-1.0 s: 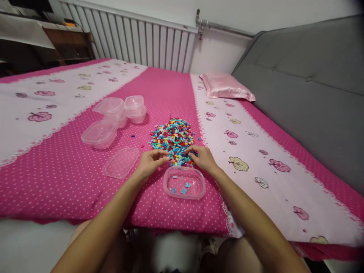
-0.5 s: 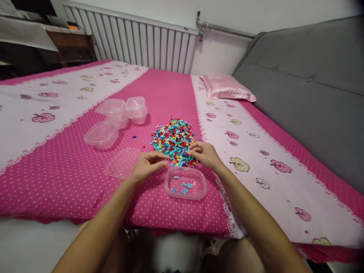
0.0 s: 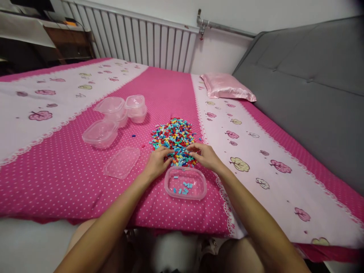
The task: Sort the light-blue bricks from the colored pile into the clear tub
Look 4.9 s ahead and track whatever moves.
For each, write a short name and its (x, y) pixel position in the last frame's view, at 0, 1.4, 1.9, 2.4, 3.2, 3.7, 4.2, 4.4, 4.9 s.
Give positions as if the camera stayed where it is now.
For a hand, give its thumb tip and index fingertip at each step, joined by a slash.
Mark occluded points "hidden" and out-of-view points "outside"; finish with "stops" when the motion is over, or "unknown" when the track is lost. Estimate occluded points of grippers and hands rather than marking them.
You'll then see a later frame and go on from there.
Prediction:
clear plastic tub: (185, 184) (185, 184) (184, 184) (178, 177) stops
left hand: (172, 158)/(176, 153) (165, 152)/(164, 151) (171, 167)/(169, 164) (161, 155)/(162, 154) (159, 153)/(160, 151) (158, 154)/(164, 151) (161, 153)/(164, 153) (161, 151)/(163, 152) (169, 163)/(171, 162)
right hand: (190, 153)/(185, 150) (187, 166)/(185, 165) (193, 178)/(194, 175) (195, 154)/(192, 152) (194, 153)/(193, 152) (190, 158)/(189, 157) (201, 148)/(196, 146) (205, 149)/(200, 146) (200, 153)/(194, 151)

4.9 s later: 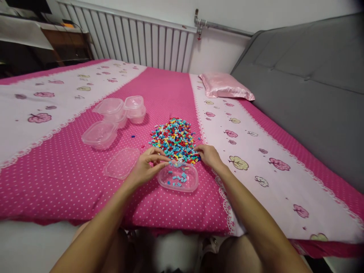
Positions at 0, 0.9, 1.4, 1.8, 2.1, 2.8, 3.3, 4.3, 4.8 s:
left hand: (168, 162)/(170, 162) (161, 161)/(159, 156) (162, 159)/(160, 158) (163, 160)/(163, 156) (163, 159)/(164, 157) (168, 156)/(164, 156) (175, 173)/(175, 158) (168, 199)/(177, 162) (166, 198)/(172, 158)
right hand: (199, 152)/(194, 150) (194, 156)/(190, 156) (197, 164)/(194, 164) (197, 164)/(194, 163) (197, 164)/(194, 162) (200, 163)/(195, 162) (193, 162)/(184, 160) (194, 163)/(191, 161) (190, 158)/(184, 154)

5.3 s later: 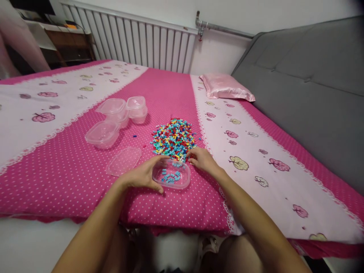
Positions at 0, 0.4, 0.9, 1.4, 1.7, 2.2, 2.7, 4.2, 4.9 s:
right hand: (190, 160)/(186, 158) (195, 161)/(192, 159) (188, 159)/(185, 159) (186, 163)/(182, 162) (188, 161)/(184, 161) (183, 165)/(181, 164) (184, 158)/(182, 153) (177, 163)/(179, 158) (194, 158)/(194, 151)

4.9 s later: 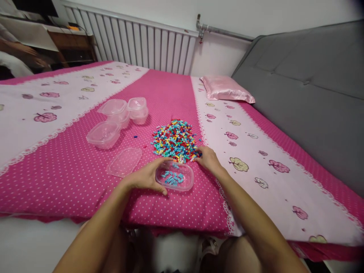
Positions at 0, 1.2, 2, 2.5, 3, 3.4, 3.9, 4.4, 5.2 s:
right hand: (195, 159)/(194, 151) (194, 153)/(194, 151) (195, 156)/(198, 146) (179, 165)/(173, 156) (199, 154)/(194, 149) (201, 152)/(196, 149) (196, 153)/(192, 149) (193, 156)/(192, 155) (195, 155)/(191, 151)

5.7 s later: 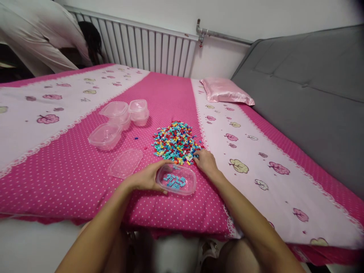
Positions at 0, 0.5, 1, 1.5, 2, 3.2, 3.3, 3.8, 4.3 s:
clear plastic tub: (176, 179) (176, 179) (176, 179) (179, 175) (182, 174) stops
left hand: (168, 194)/(174, 164) (168, 194)/(174, 164) (168, 194)/(175, 164) (174, 191)/(176, 161) (175, 192)/(174, 154) (176, 148)/(172, 135) (176, 143)/(173, 132) (170, 139)/(173, 130) (173, 139)/(172, 133)
right hand: (194, 157)/(193, 155) (198, 152)/(197, 150) (194, 156)/(196, 157) (195, 150)/(197, 147) (201, 141)/(200, 139) (182, 151)/(184, 139) (180, 147)/(181, 135) (188, 136)/(184, 133) (194, 139)/(190, 137)

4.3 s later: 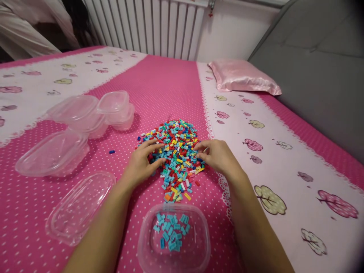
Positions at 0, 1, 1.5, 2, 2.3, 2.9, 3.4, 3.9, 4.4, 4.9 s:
light-blue brick: hidden hidden hidden (190, 162) (184, 176) (184, 176) hidden hidden hidden hidden
light-blue brick: hidden hidden hidden hidden hidden hidden (163, 150) (169, 159) hidden hidden
left hand: (165, 157)/(164, 146) (161, 155)/(162, 146) (159, 155)/(161, 146) (157, 153)/(158, 147) (156, 152)/(157, 148) (156, 149)/(151, 134) (163, 152)/(161, 148) (170, 161)/(163, 149) (159, 155)/(157, 154) (159, 164)/(160, 161)
right hand: (199, 154)/(193, 151) (186, 222)/(179, 219) (203, 158)/(197, 153) (191, 163)/(190, 161) (187, 178)/(185, 176) (186, 180)/(185, 176) (185, 220)/(176, 207) (169, 163)/(164, 159) (187, 214)/(179, 207) (197, 155)/(194, 152)

